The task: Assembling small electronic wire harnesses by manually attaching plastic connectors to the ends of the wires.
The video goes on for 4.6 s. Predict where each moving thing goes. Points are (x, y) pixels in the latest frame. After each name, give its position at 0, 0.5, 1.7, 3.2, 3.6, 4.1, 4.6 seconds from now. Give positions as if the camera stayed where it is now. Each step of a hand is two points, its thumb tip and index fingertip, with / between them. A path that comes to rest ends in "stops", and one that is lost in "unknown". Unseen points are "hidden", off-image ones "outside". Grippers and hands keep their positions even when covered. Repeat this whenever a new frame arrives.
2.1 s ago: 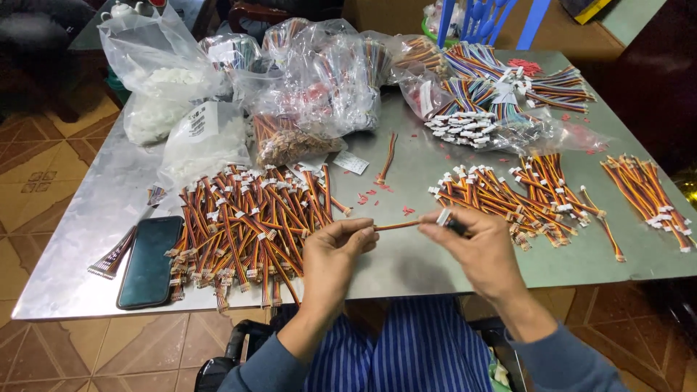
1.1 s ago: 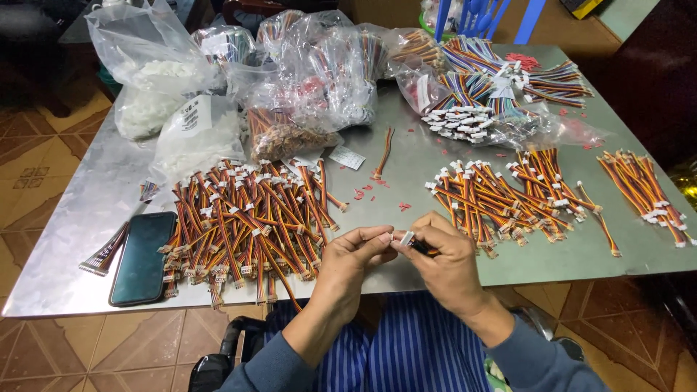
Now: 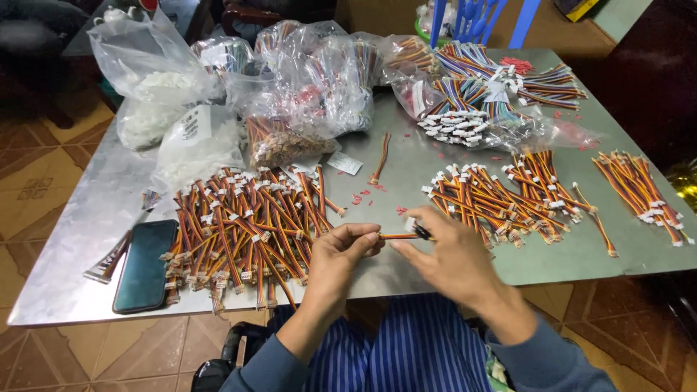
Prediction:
small black tool with white connector tip: (418, 229) (383, 225) (323, 240) (415, 198) (371, 196) (431, 182) (432, 222)
orange and red wire harness: (397, 236) (371, 239) hidden hidden hidden hidden hidden
left hand: (377, 235)/(378, 228) (293, 276)/(282, 254) (276, 261)/(275, 223) (368, 234)/(366, 234) (366, 231)/(363, 229) (363, 227)/(358, 221) (366, 228)/(366, 222)
right hand: (396, 242)/(405, 225) (361, 230)/(399, 238) (312, 245)/(310, 217) (403, 211)/(400, 204) (371, 205)/(370, 199) (418, 187)/(413, 185) (408, 226)/(406, 213)

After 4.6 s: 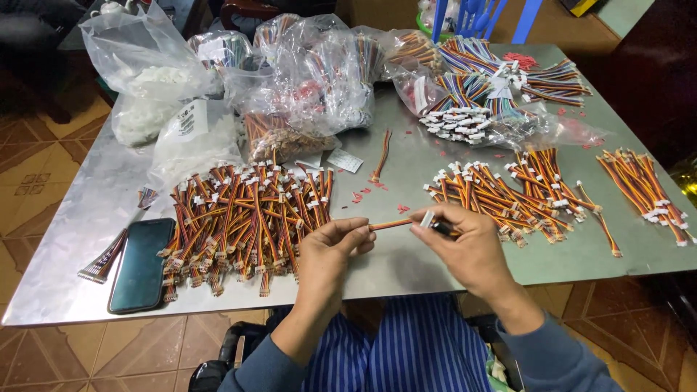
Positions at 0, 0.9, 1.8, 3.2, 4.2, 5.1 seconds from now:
small black tool with white connector tip: (436, 223) (409, 245) (395, 241) (425, 188) (487, 190) (409, 207)
orange and red wire harness: (392, 224) (392, 241) (389, 238) hidden hidden hidden
left hand: (368, 229)/(367, 222) (383, 238)/(386, 232) (381, 235)/(379, 227) (353, 240)/(346, 241) (364, 235)/(367, 230) (372, 234)/(374, 224)
right hand: (410, 228)/(409, 215) (385, 245)/(382, 230) (386, 242)/(401, 252) (417, 198)/(417, 194) (477, 202)/(484, 213) (406, 215)/(402, 212)

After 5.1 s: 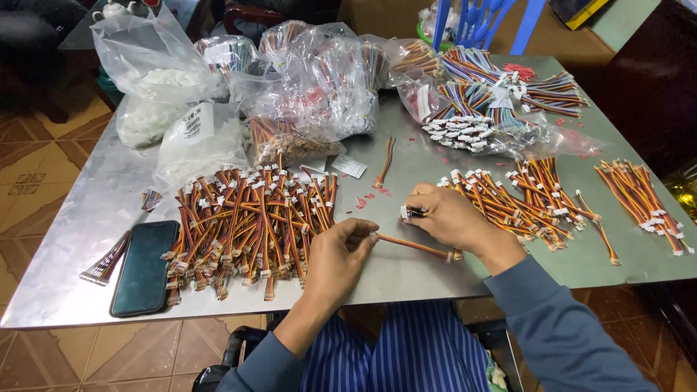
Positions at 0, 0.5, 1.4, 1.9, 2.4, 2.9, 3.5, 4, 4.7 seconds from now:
small black tool with white connector tip: (412, 212) (445, 193) (406, 236) (409, 235) (408, 244) (408, 236) (393, 240) (409, 229) (502, 191)
orange and red wire harness: (414, 246) (406, 226) (391, 233) (394, 236) (395, 241) (391, 236) (391, 240) (384, 235) (336, 246)
left hand: (376, 239)/(377, 228) (371, 232)/(367, 224) (378, 233)/(377, 225) (384, 237)/(385, 230) (385, 240)/(386, 233) (376, 235)/(378, 228) (386, 240)/(387, 234) (374, 233)/(376, 226) (311, 203)/(312, 180)
right hand: (409, 220)/(405, 217) (432, 200)/(428, 190) (396, 235)/(395, 230) (387, 243)/(409, 248) (389, 247)/(402, 249) (402, 241)/(428, 256) (397, 244)/(411, 259) (388, 244)/(402, 218) (478, 208)/(493, 205)

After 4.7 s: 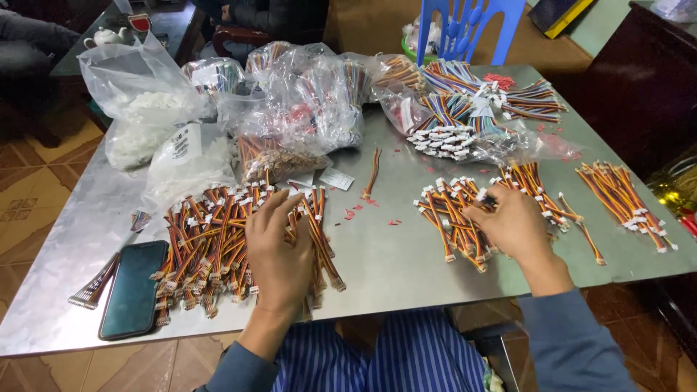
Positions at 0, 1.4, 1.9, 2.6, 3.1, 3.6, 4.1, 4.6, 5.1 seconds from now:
small black tool with white connector tip: (487, 198) (423, 210) (411, 238) (399, 248) (395, 246) (394, 252) (377, 251) (352, 222) (343, 204)
orange and red wire harness: hidden (390, 233) (383, 240) (383, 246) (381, 245) (388, 244) (362, 264) (338, 272) hidden
left hand: (299, 218)/(300, 195) (361, 243)/(361, 232) (364, 243)/(365, 237) (377, 243)/(379, 235) (373, 246)/(372, 236) (382, 248)/(383, 240) (345, 238)/(345, 221) (339, 240)/(346, 234) (329, 256)/(328, 250)
right hand: (465, 215)/(479, 212) (417, 214)/(408, 206) (392, 241)/(388, 235) (378, 248)/(382, 248) (393, 248)/(403, 263) (386, 250)/(401, 268) (367, 260)/(374, 275) (359, 221)/(349, 221) (356, 209)/(334, 196)

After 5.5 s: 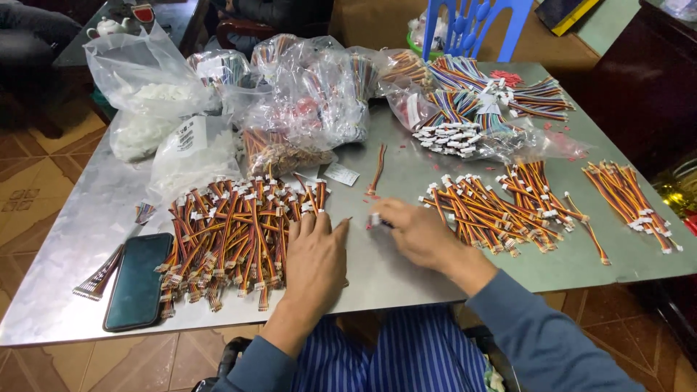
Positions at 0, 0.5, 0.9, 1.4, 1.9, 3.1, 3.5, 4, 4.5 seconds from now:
small black tool with white connector tip: (379, 220) (431, 208) (477, 217) (476, 206) (450, 215) (482, 210) (455, 214) (411, 242) (413, 240)
orange and red wire harness: hidden hidden hidden hidden hidden hidden hidden (391, 243) (393, 226)
left hand: (331, 246)/(345, 227) (331, 247)/(344, 229) (344, 237)/(353, 228) (357, 243)/(366, 235) (364, 243)/(375, 236) (366, 243)/(377, 237) (382, 246)/(385, 223) (376, 242)/(378, 230) (375, 239)/(373, 233)
right hand: (398, 228)/(372, 220) (425, 224)/(420, 215) (469, 227)/(474, 214) (465, 213)/(463, 210) (443, 225)/(440, 219) (482, 219)/(477, 213) (451, 222)/(440, 216) (407, 250)/(403, 241) (400, 244)/(390, 231)

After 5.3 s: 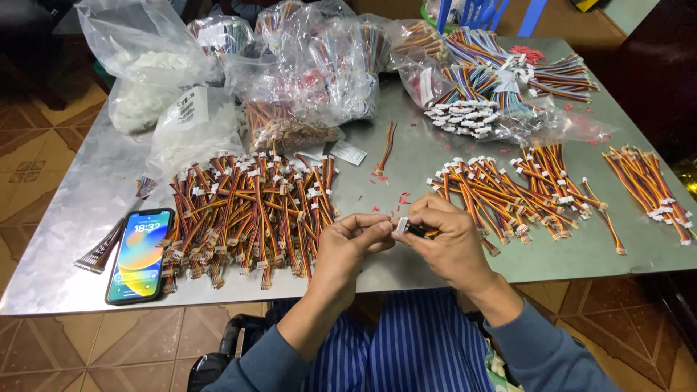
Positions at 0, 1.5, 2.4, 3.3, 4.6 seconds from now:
small black tool with white connector tip: (409, 228) (408, 224) (400, 227) (411, 226) (422, 211)
left hand: (390, 224)/(389, 219) (385, 218)/(387, 212) (393, 225)/(392, 220) (388, 224)/(389, 221) (378, 216)/(378, 212)
right hand: (392, 231)/(403, 230) (385, 234)/(392, 224) (402, 233)/(411, 249) (392, 232)/(393, 225) (407, 221)/(413, 215)

